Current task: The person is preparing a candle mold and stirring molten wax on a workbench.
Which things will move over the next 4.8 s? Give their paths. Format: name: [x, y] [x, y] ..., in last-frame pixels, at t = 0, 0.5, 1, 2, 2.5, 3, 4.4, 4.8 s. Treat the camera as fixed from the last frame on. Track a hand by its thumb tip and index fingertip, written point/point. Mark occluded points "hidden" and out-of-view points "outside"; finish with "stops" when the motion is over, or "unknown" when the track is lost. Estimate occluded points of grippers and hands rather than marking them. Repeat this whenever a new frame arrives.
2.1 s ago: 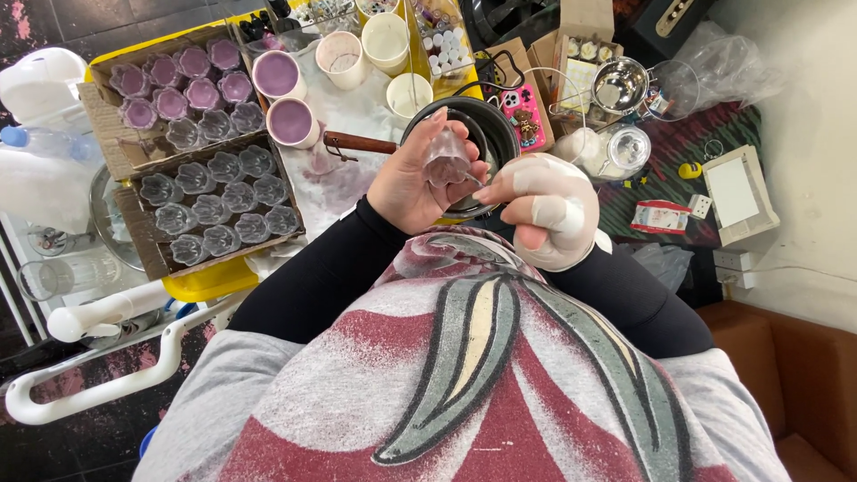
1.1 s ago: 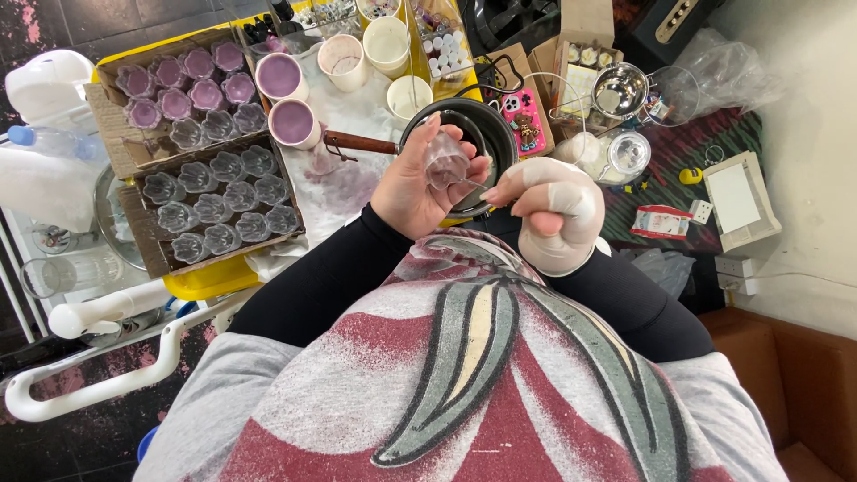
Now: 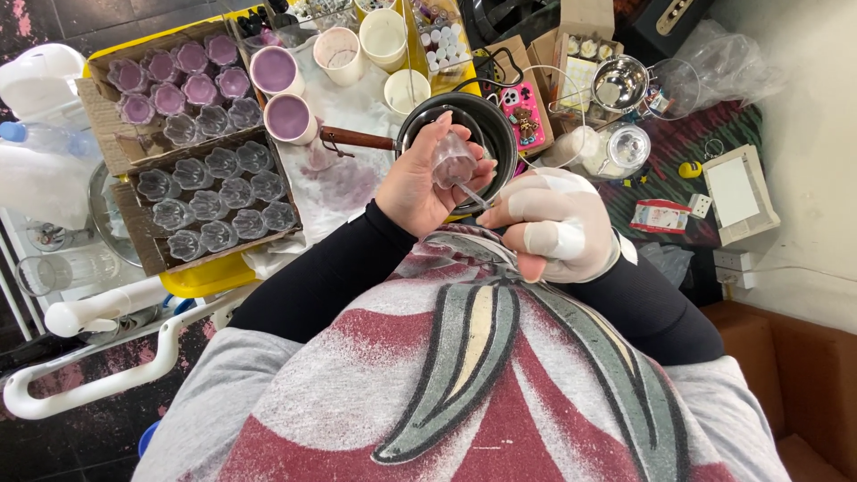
empty clear flower-shaped mold: [453, 161] [453, 161] [453, 159] [451, 159] [445, 142] [445, 141] [442, 153] [438, 154]
long thin metal spoon: [475, 198] [474, 195] [494, 187] [487, 171] [512, 183] [489, 183] [476, 183] [468, 196]
left hand: [440, 115]/[461, 136] [441, 114]/[461, 134] [439, 113]/[458, 134] [438, 114]/[459, 134] [415, 108]/[440, 117] [422, 112]/[443, 112] [393, 105]/[443, 128] [388, 108]/[439, 127]
right hand: [511, 289]/[508, 241] [509, 278]/[504, 232] [546, 255]/[529, 220] [529, 220]/[520, 194] [569, 226]/[555, 203] [505, 232]/[511, 210] [515, 265]/[509, 219] [492, 288]/[500, 241]

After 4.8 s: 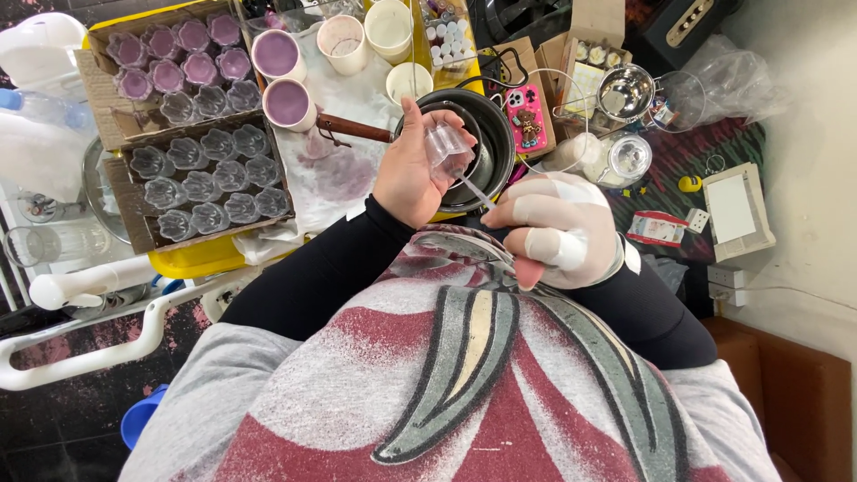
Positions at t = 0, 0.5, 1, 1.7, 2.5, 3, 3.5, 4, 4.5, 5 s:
empty clear flower-shaped mold: [449, 151] [448, 145] [444, 133] [453, 129] [446, 121] [445, 118] [444, 117] [442, 120] [431, 131] [436, 136]
long thin metal spoon: [482, 197] [485, 178] [483, 180] [497, 176] [481, 187] [486, 178] [479, 177] [527, 159] [507, 170] [501, 180]
left hand: [402, 101]/[451, 124] [395, 103]/[449, 115] [397, 91]/[430, 102] [407, 100]/[436, 105] [401, 105]/[423, 101] [415, 100]/[416, 114] [416, 100]/[414, 119] [391, 98]/[423, 98] [377, 101]/[429, 105] [370, 102]/[422, 113]
right hand: [501, 290]/[512, 243] [516, 253]/[520, 216] [498, 236]/[510, 220] [581, 197]/[549, 211] [494, 234]/[499, 230] [480, 233]/[487, 222] [467, 238]/[475, 220] [618, 233]/[576, 196] [616, 252]/[567, 220] [579, 245]/[547, 219]

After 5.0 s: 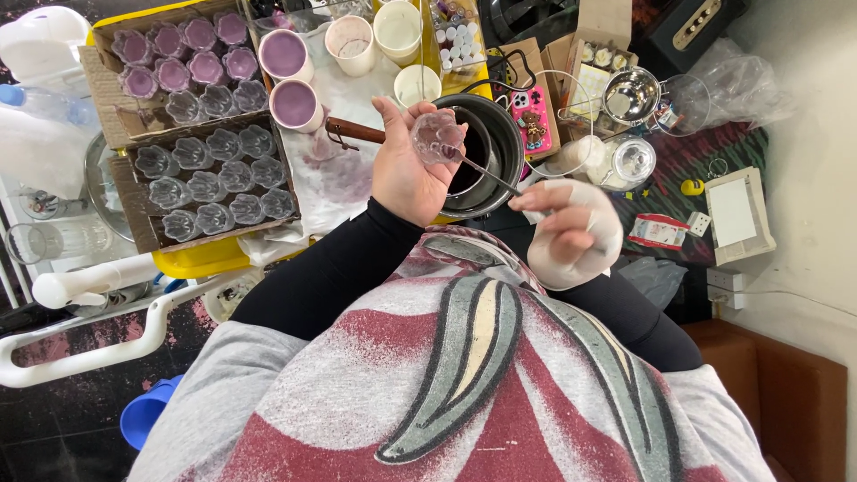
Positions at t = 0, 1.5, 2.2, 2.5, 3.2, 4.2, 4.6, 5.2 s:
empty clear flower-shaped mold: [438, 138] [411, 146] [420, 108] [400, 106] [404, 43] [525, 2] stops
long thin metal spoon: [503, 183] [486, 190] [591, 192] [647, 224] [687, 202] [668, 127] [669, 104] [650, 104]
small saucepan with wooden handle: [465, 161] [465, 161] [465, 161] [465, 161] [465, 161] [465, 161] [709, 72] [720, 68]
left hand: [373, 103]/[424, 114] [355, 106]/[406, 117] [406, 144]/[414, 101] [412, 141]/[395, 115] [405, 84]/[380, 74] [546, 113]/[538, 83] [543, 118]/[534, 104] [546, 119]/[540, 110]
right hand: [582, 250]/[549, 223] [535, 264]/[526, 233] [681, 224]/[651, 213] [742, 267]/[706, 255] [758, 227]/[726, 229] [693, 123]/[687, 122] [693, 98]/[686, 88] [678, 75]/[674, 66]

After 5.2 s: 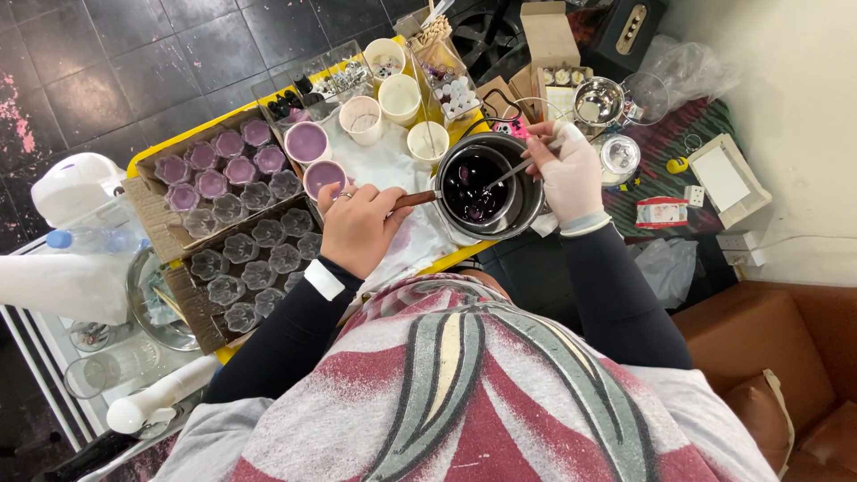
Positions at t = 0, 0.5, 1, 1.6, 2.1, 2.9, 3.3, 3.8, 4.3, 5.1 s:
long thin metal spoon: [517, 169] [512, 165] [511, 163] [502, 177] [505, 176] [520, 167] [517, 170] [512, 166] [514, 157] [511, 157]
right hand: [533, 139]/[529, 130] [526, 133]/[526, 126] [526, 140]/[525, 132] [514, 149]/[510, 142] [519, 151]/[515, 144] [566, 142]/[566, 135] [558, 147]/[556, 140] [528, 142]/[527, 135] [530, 128]/[528, 120] [529, 132]/[527, 126]

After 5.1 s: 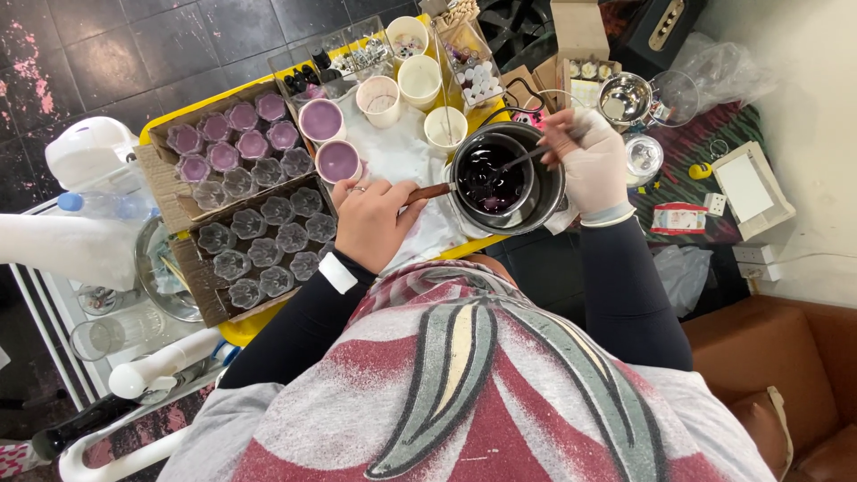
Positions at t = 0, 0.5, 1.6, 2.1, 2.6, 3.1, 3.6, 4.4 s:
long thin metal spoon: [533, 153] [556, 140] [538, 149] [522, 164] [536, 148] [553, 161] [576, 156] [581, 158]
right hand: [552, 127]/[550, 121] [616, 114]/[613, 106] [549, 117]/[551, 108] [525, 135]/[524, 128] [574, 116]/[568, 109] [595, 140]/[591, 129] [621, 131]/[620, 124] [634, 130]/[631, 121]

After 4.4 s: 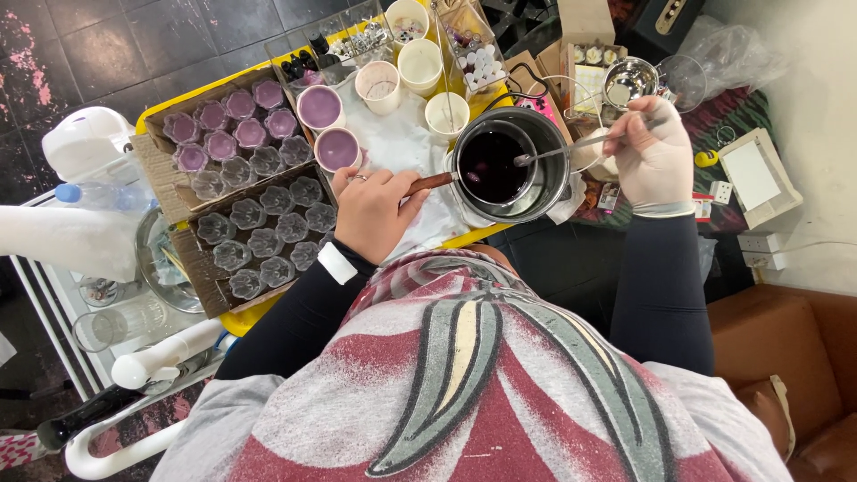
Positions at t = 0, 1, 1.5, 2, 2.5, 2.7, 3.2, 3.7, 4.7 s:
long thin metal spoon: [584, 143] [525, 157] [541, 142] [558, 160] [584, 157] [587, 157] [612, 161] [591, 142] [519, 110]
small saucepan with wooden handle: [494, 165] [492, 163] [495, 162] [496, 161] [508, 152] [521, 148] [534, 133] stops
flower-shaped mold with purple wax: [280, 123] [280, 123] [280, 123] [280, 123] [280, 123] [280, 123] [280, 123] [307, 45] [225, 67]
left hand: [423, 193]/[415, 181] [424, 191]/[413, 183] [426, 193]/[415, 185] [425, 189]/[417, 176] [433, 183]/[424, 165] [438, 181]/[428, 152] [360, 82]/[336, 65] [353, 87]/[320, 82] [296, 136]/[339, 103]
right hand: [639, 114]/[636, 104] [547, 128]/[535, 120] [580, 114]/[570, 105] [622, 145]/[615, 131] [654, 138]/[644, 126] [653, 138]/[645, 125] [685, 152]/[677, 145] [654, 126]/[649, 113] [568, 99]/[571, 84]

